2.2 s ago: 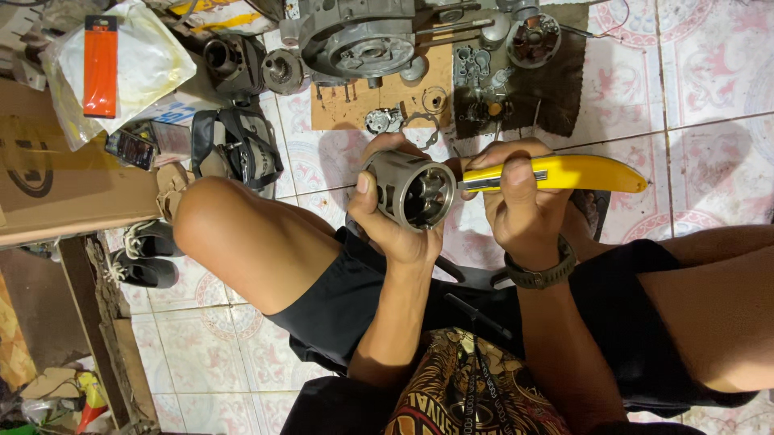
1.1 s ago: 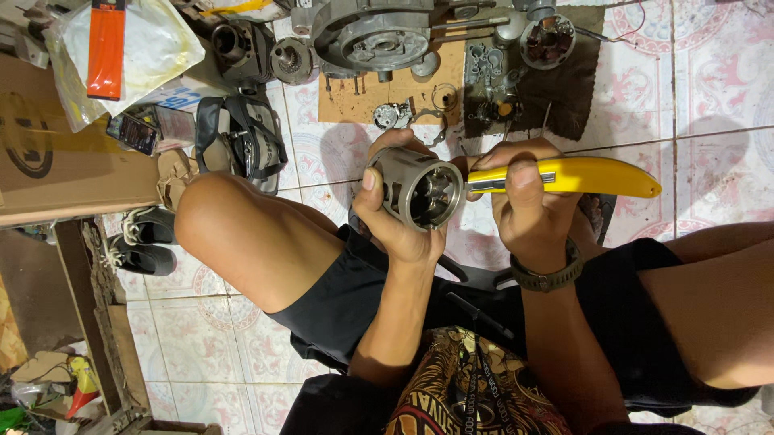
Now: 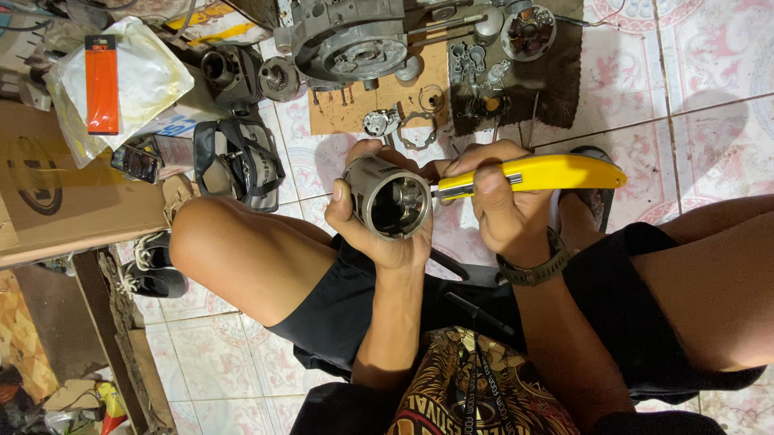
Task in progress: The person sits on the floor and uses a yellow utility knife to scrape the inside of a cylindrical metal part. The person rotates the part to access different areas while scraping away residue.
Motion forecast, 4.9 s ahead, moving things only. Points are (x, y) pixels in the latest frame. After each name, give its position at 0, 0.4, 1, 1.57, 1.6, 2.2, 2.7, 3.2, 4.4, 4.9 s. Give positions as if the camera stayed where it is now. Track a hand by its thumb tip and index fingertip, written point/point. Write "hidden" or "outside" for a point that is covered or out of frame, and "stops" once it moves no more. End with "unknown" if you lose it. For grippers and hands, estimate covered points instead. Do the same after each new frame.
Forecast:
cylindrical metal sleeve: (389, 199) (396, 198) (414, 197) (422, 194) (422, 194) (427, 193) (426, 191) stops
yellow utility knife: (531, 174) (538, 217) (550, 230) (546, 232) (546, 231) (545, 232) (548, 228) (542, 225) stops
left hand: (337, 187)/(374, 148) (341, 184)/(377, 149) (370, 165)/(422, 160) (383, 156)/(429, 156) (383, 156)/(429, 156) (389, 153)/(433, 155) (387, 152)/(434, 153) stops
right hand: (486, 174)/(462, 173) (488, 219)/(464, 194) (463, 234)/(448, 197) (450, 231)/(445, 202) (448, 228)/(447, 201) (451, 234)/(449, 199) (458, 235)/(451, 196) (456, 231)/(446, 196) (460, 221)/(451, 190) (458, 219)/(450, 190)

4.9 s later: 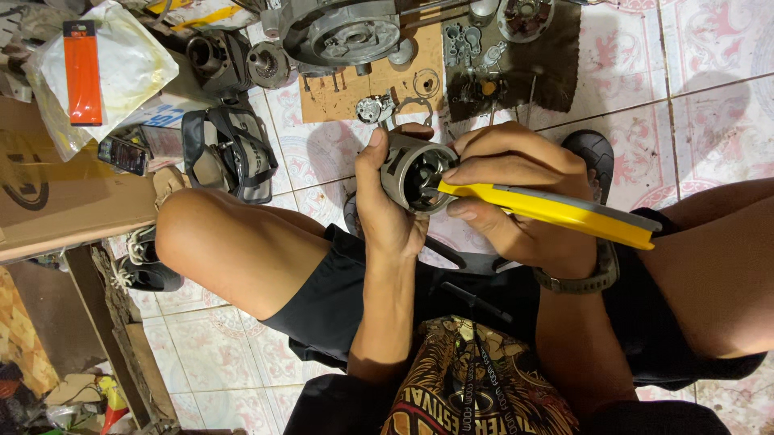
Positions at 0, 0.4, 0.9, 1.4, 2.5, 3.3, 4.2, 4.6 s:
cylindrical metal sleeve: (420, 173) (419, 173) (420, 173) (417, 175) (385, 250) (366, 282) (379, 307) (365, 290)
yellow utility knife: (548, 209) (540, 214) (541, 216) (547, 214) (532, 373) (499, 395) (525, 403) (486, 355)
left hand: (375, 136)/(424, 137) (375, 137)/(421, 137) (378, 138)/(424, 137) (374, 138)/(424, 136) (333, 206)/(397, 203) (311, 241)/(373, 237) (318, 285)/(375, 256) (309, 266)/(362, 246)
right hand: (454, 207)/(445, 176) (453, 211)/(441, 178) (451, 216)/(441, 178) (454, 205)/(447, 176) (423, 339)/(424, 289) (389, 366)/(386, 323) (411, 395)/(406, 358) (392, 337)/(391, 312)

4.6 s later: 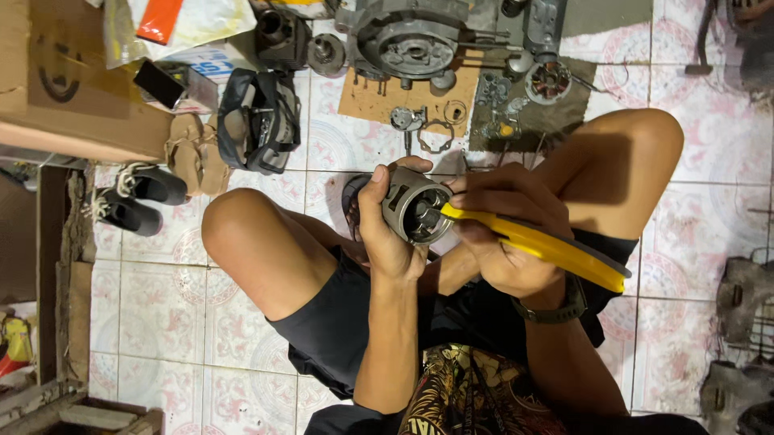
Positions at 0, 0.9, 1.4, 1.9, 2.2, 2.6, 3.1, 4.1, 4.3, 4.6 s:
cylindrical metal sleeve: (417, 207) (421, 181) (420, 181) (423, 185) (424, 188) (424, 186) (428, 184) stops
yellow utility knife: (535, 240) (521, 203) (527, 195) (537, 209) (540, 219) (536, 212) (545, 196) (507, 191) (501, 186) (498, 185)
left hand: (378, 170)/(426, 168) (386, 149)/(425, 148) (387, 147)/(428, 148) (389, 149)/(433, 151) (388, 153)/(435, 153) (388, 151)/(433, 150) (409, 147)/(458, 151) (409, 154)/(441, 149) (406, 149)/(438, 148) (407, 150)/(445, 148)
right hand: (455, 219)/(459, 200) (453, 190)/(448, 177) (467, 182)/(460, 166) (471, 190)/(465, 177) (466, 196)/(464, 180) (467, 193)/(460, 178) (489, 182)/(490, 157) (448, 179)/(460, 152) (459, 172)/(457, 145) (459, 171)/(463, 149)

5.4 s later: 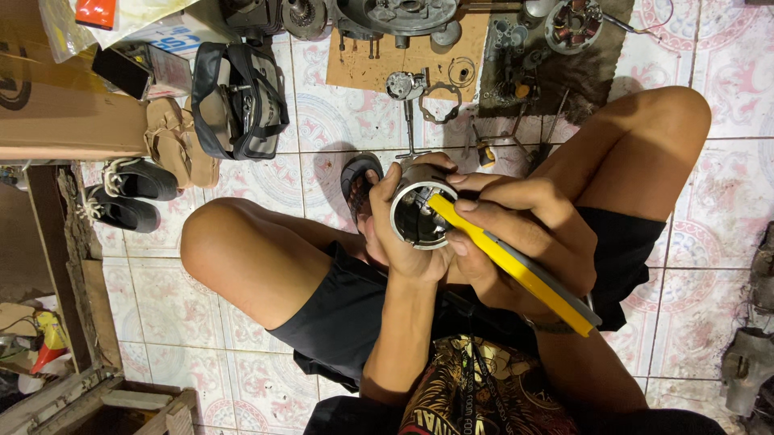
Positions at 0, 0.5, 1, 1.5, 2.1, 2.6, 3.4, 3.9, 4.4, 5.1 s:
cylindrical metal sleeve: (424, 210) (423, 215) (430, 219) (455, 216) (467, 218) (479, 201) (476, 173) stops
yellow utility knife: (512, 262) (511, 277) (519, 308) (553, 344) (585, 356) (603, 287) (599, 224) (607, 221) (608, 229) (610, 232)
left hand: (395, 170)/(444, 169) (394, 173)/(444, 173) (401, 174)/(453, 178) (431, 161)/(466, 189) (440, 165)/(499, 183) (441, 154)/(510, 162) (447, 127)/(494, 138) (454, 129)/(494, 145) (452, 136)/(488, 142) (444, 141)/(488, 132)
right hand: (460, 235)/(464, 205) (458, 249)/(462, 219) (457, 273)/(463, 239) (497, 303)/(505, 267) (520, 309)/(532, 270) (542, 246)/(546, 206) (547, 182)/(550, 155) (553, 186)/(549, 160) (553, 185)/(559, 161) (560, 185)/(558, 161)

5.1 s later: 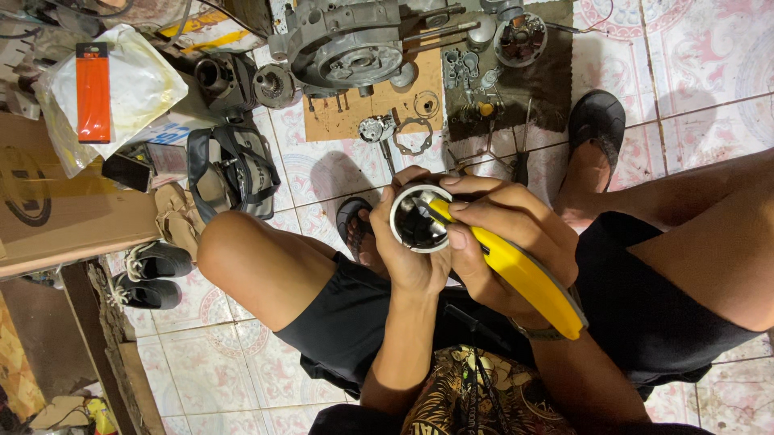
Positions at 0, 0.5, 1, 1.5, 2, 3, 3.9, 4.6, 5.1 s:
cylindrical metal sleeve: (422, 216) (411, 222) (410, 225) (408, 228) (407, 231) (408, 233) (405, 222) (412, 228) (408, 233)
yellow utility knife: (513, 266) (493, 293) (485, 290) (478, 301) (476, 308) (476, 307) (495, 239) (486, 298) (477, 310)
left hand: (387, 193)/(424, 177) (380, 186)/(405, 187) (378, 189)/(399, 190) (378, 193)/(398, 195) (379, 196)/(398, 197) (380, 194)/(398, 198) (345, 220)/(370, 207) (374, 195)/(402, 187) (378, 195)/(404, 189)
right hand: (461, 231)/(458, 209) (435, 255)/(439, 235) (432, 256)/(432, 238) (426, 265)/(428, 250) (424, 272)/(423, 256) (422, 268)/(424, 254) (458, 222)/(455, 217) (425, 261)/(425, 249) (418, 274)/(416, 258)

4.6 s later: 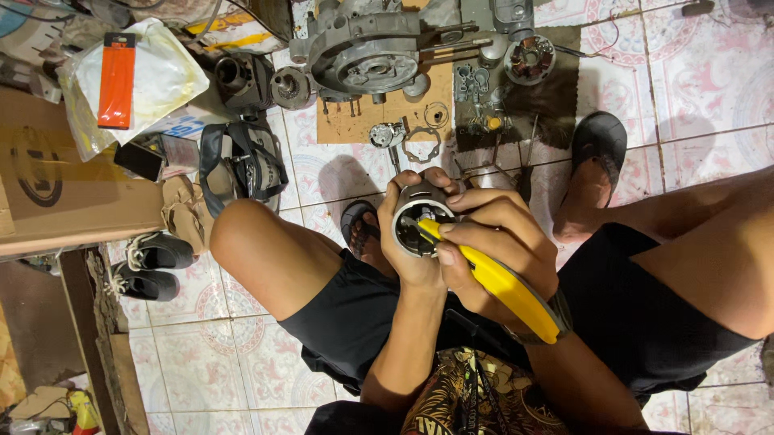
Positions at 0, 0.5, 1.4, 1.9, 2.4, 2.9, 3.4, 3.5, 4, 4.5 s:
yellow utility knife: (497, 279) (488, 291) (488, 288) (488, 287) (508, 292) (494, 291) stops
left hand: (389, 187)/(416, 181) (392, 188)/(418, 184) (402, 185)/(428, 181) (403, 183)/(431, 180) (402, 184)/(430, 180) (403, 184)/(432, 179) stops

